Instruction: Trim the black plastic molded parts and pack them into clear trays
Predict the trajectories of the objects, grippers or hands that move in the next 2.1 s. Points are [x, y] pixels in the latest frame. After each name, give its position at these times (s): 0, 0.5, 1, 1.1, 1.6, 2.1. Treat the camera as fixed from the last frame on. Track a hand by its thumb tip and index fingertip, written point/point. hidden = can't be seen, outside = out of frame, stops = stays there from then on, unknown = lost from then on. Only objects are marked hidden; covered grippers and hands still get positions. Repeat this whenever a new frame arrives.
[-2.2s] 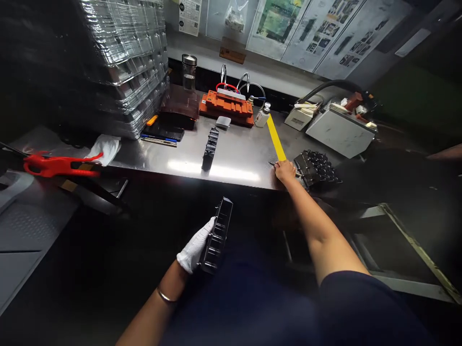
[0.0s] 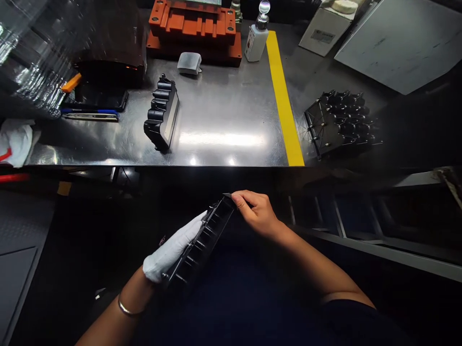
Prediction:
black plastic molded part: [195, 248] [198, 245] [202, 223] [202, 224] [206, 225] [198, 224]
right hand: [233, 196]/[228, 203] [229, 204]/[224, 209] [219, 230]/[237, 224] [220, 233]/[239, 225] [221, 235]/[241, 228] [232, 214]/[235, 224]

